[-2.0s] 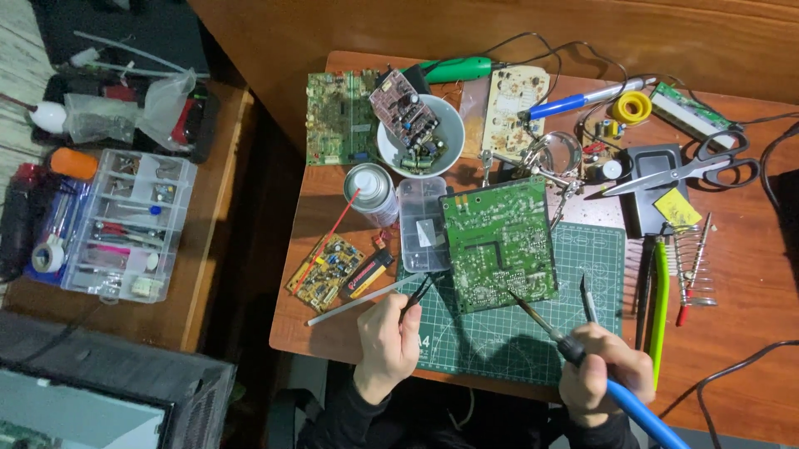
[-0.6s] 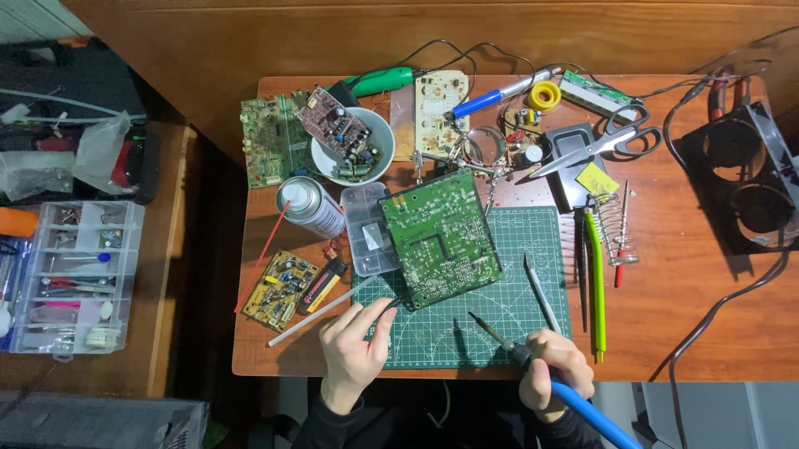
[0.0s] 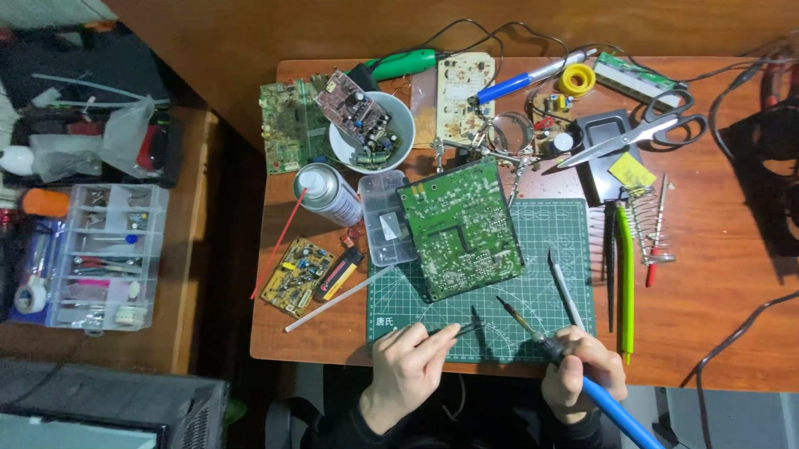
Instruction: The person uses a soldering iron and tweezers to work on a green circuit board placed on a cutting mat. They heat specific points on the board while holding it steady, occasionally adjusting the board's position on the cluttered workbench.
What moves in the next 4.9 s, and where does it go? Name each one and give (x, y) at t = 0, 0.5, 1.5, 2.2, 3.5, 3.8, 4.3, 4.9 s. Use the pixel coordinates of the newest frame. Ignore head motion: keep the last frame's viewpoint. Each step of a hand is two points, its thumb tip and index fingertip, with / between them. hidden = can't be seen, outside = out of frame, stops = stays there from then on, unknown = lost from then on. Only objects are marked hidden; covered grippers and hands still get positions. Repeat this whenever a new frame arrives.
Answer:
blue-handled soldering iron: (582, 378) (581, 377) (579, 378) (551, 349) (547, 340) stops
black tweezers: (454, 332) (463, 333) (451, 331) (436, 315) stops
left hand: (454, 337)/(459, 324) (464, 338)/(467, 329) (446, 336)/(447, 327) (421, 295)/(412, 273) (433, 287)/(427, 264) (433, 287)/(427, 266) (433, 287)/(430, 271) (433, 287)/(431, 274)
right hand: (576, 359)/(573, 359) (571, 354)/(571, 357) (568, 354)/(566, 357) (523, 321)/(530, 330) (515, 307)/(524, 322) stops

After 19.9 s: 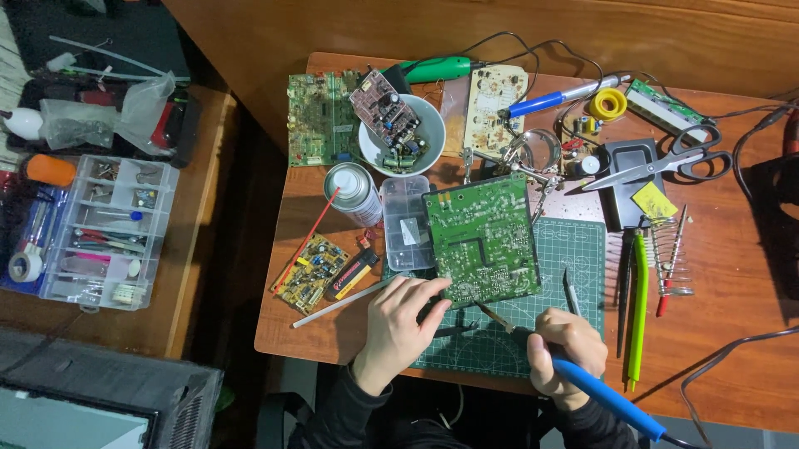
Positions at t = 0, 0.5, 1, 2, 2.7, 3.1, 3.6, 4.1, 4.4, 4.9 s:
blue-handled soldering iron: (568, 370) (563, 372) (572, 367) (574, 364) (579, 362) (578, 358) (592, 351) (563, 337) (539, 346) (520, 344)
left hand: (446, 299)/(447, 284) (447, 299)/(447, 284) (446, 299)/(446, 284) (446, 298)/(447, 273) (439, 294)/(443, 271) (439, 295)/(436, 300) (443, 287)/(430, 295) (427, 246)/(432, 236) (427, 245)/(432, 230) (421, 247)/(431, 229)
right hand: (533, 334)/(539, 349) (531, 334)/(538, 350) (539, 329)/(544, 346) (541, 327)/(543, 338) (544, 326)/(544, 335) (547, 324)/(549, 325) (558, 312)/(562, 308) (525, 311)/(539, 320) (508, 321)/(516, 332) (488, 322)/(499, 328)

